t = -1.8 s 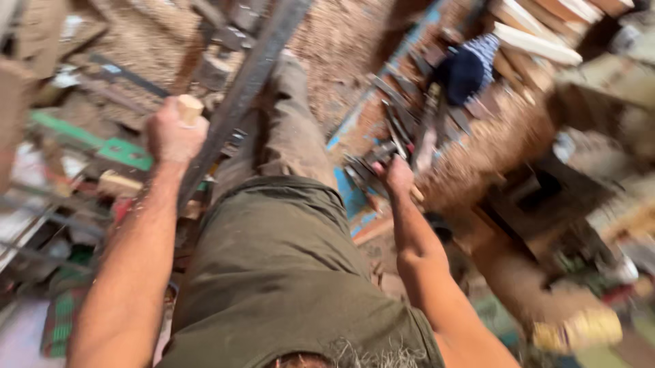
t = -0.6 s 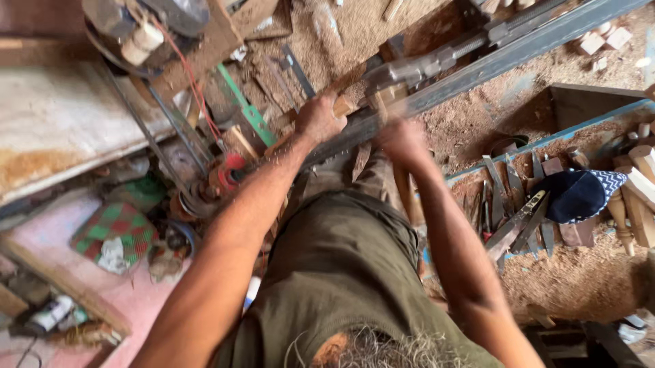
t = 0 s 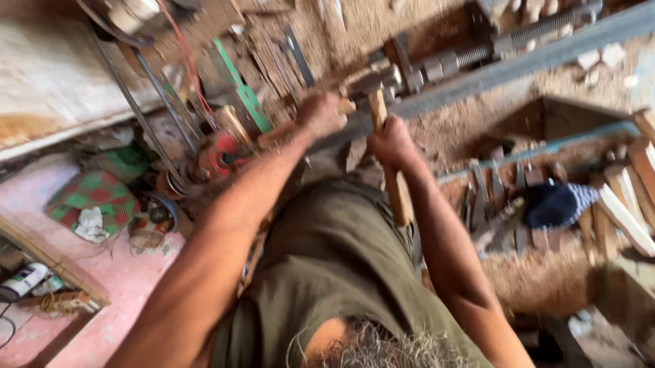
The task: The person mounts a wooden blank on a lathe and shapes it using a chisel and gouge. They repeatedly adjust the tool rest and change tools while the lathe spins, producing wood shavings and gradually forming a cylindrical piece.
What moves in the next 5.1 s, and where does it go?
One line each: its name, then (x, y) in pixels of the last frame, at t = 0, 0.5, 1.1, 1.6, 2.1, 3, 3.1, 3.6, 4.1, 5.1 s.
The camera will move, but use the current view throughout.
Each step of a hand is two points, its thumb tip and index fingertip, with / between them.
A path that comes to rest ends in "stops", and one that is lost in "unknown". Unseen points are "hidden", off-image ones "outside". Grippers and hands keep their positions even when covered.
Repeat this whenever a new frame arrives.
hammer with wooden handle: (388, 143) (474, 211) (511, 220) stops
threaded tailstock screw with crossbar handle: (501, 45) (501, 45) (501, 45) (501, 45) (531, 14) (533, 13) (530, 10) (534, 10) (537, 19) (540, 32)
left hand: (344, 113)/(335, 105) (351, 116)/(351, 94) (366, 102)/(352, 106) (370, 104)/(361, 106) (372, 103)/(361, 107) (364, 121)/(369, 101) (365, 121)/(368, 100) (364, 124)/(366, 104) (365, 124)/(367, 103) (362, 124)/(361, 113)
right hand: (379, 139)/(383, 135) (468, 224)/(474, 224) (591, 53)/(634, 37) outside outside outside outside outside unknown

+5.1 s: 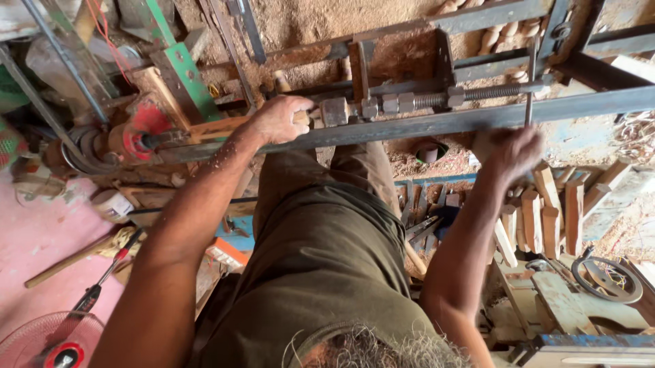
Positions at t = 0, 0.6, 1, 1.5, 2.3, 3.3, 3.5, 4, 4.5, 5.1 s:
left hand: (304, 129)/(305, 115) (306, 128)/(299, 121) (305, 130)/(314, 102) (286, 128)/(296, 99) (332, 117)/(334, 104) (436, 102)/(405, 83) (432, 88)/(401, 94) (453, 118)/(429, 90) (467, 49)/(447, 32) (458, 87)/(439, 57)
right hand: (540, 120)/(520, 128) (565, 38)/(578, 33) (575, 101)/(572, 97) outside (548, 149)/(545, 146) (539, 128)/(517, 134) (568, 143)/(550, 142) outside (545, 105)/(523, 112) (626, 89)/(607, 75)

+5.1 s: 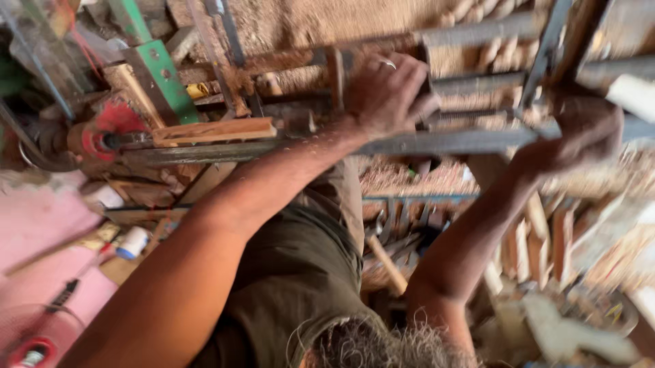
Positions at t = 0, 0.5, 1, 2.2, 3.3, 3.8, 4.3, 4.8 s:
threaded tailstock screw with crossbar handle: (455, 116) (451, 119) (448, 111) (471, 98) (471, 98) hidden hidden hidden
left hand: (433, 103)/(418, 69) (414, 138)/(371, 129) (409, 129)/(364, 118) (453, 135)/(503, 110) (215, 190)/(215, 190) (211, 182)/(212, 181) (200, 215)/(199, 214) (223, 247)/(216, 245)
right hand: (615, 116)/(597, 99) (604, 119)/(549, 136) (601, 57)/(548, 89) (428, 180)/(433, 168) (288, 206)/(299, 217) (356, 195)/(365, 190) unknown

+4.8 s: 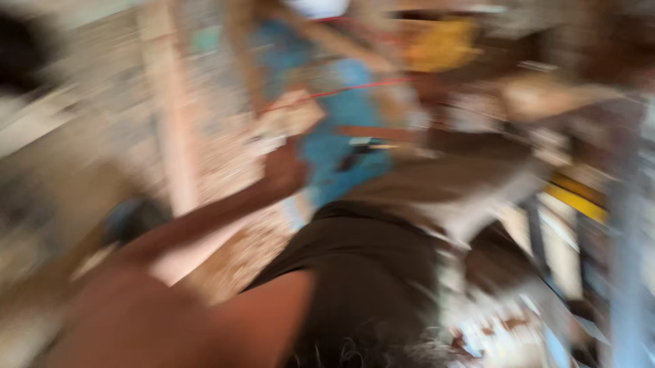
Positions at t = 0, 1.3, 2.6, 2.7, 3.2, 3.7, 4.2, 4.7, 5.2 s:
long flat steel chisel: hidden outside outside outside outside outside outside (409, 361) outside
dark pointed steel chisel: hidden (432, 364) (432, 364) (432, 364) (432, 364) (432, 364) (432, 364) (432, 364) outside
left hand: (307, 162)/(300, 144) (440, 180)/(433, 165) (466, 235)/(460, 222) (472, 238)/(463, 225) (471, 258)/(464, 245) (476, 248)/(467, 236) (472, 279)/(465, 266) (479, 253)/(467, 241) (482, 272)/(475, 258)
right hand: (479, 343)/(492, 352) (366, 322)/(363, 332) outside outside (360, 358)/(363, 367) outside outside (338, 316)/(331, 316) (356, 346)/(367, 354)

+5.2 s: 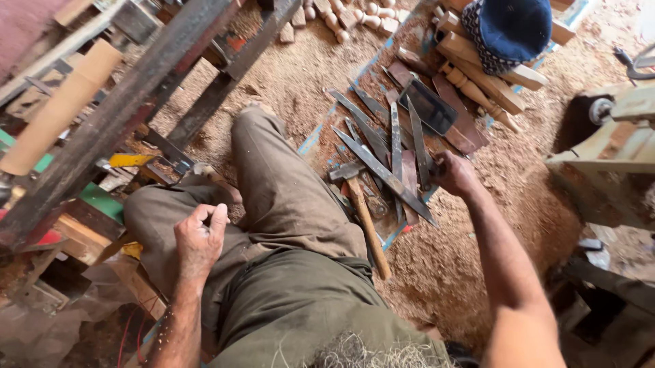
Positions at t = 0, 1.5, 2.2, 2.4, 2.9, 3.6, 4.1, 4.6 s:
dark pointed steel chisel: (401, 133) (283, 190) (268, 209) (266, 210) (256, 201) (226, 128) (220, 113) (215, 124)
left hand: (226, 205)/(223, 213) (220, 165)/(218, 142) (217, 161)/(214, 159) (209, 161)/(213, 163) (194, 158)/(204, 150) (167, 103)/(177, 66) (149, 90)/(176, 67) (143, 94)/(172, 66)
right hand: (430, 178)/(435, 159) (342, 211)/(335, 197) (345, 196)/(328, 233) (344, 196)/(327, 229) (336, 217)/(323, 211) (256, 170)/(256, 130) (276, 157)/(270, 122) (261, 173)/(258, 136)

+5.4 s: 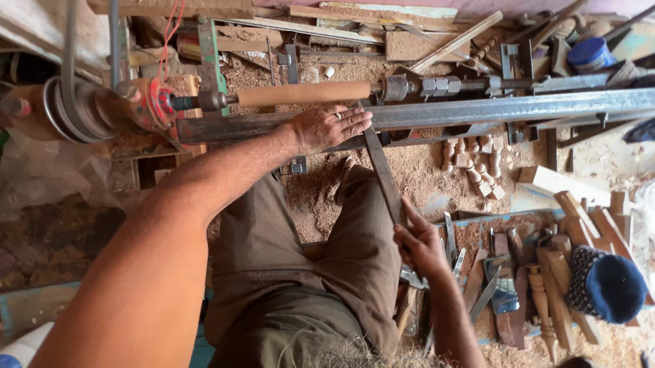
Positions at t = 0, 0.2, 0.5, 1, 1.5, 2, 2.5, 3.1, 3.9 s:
dark pointed steel chisel: (384, 174) (392, 171) (380, 173) (354, 179) (388, 173) (373, 178) (375, 179) (404, 163) (390, 169)
left hand: (339, 116)/(368, 120) (339, 116)/(366, 119) (338, 118)/(365, 119) (336, 119)/(369, 117) (337, 111)/(371, 114) (344, 118)/(368, 109) (348, 123)/(371, 111) (352, 115)/(376, 114) (355, 118)/(375, 114)
right hand: (397, 229)/(403, 200) (413, 218)/(414, 190) (393, 228)/(400, 200) (340, 227)/(362, 202) (402, 224)/(407, 196) (370, 231)/(385, 203) (373, 232)/(388, 204) (430, 209)/(427, 180) (408, 222)/(411, 194)

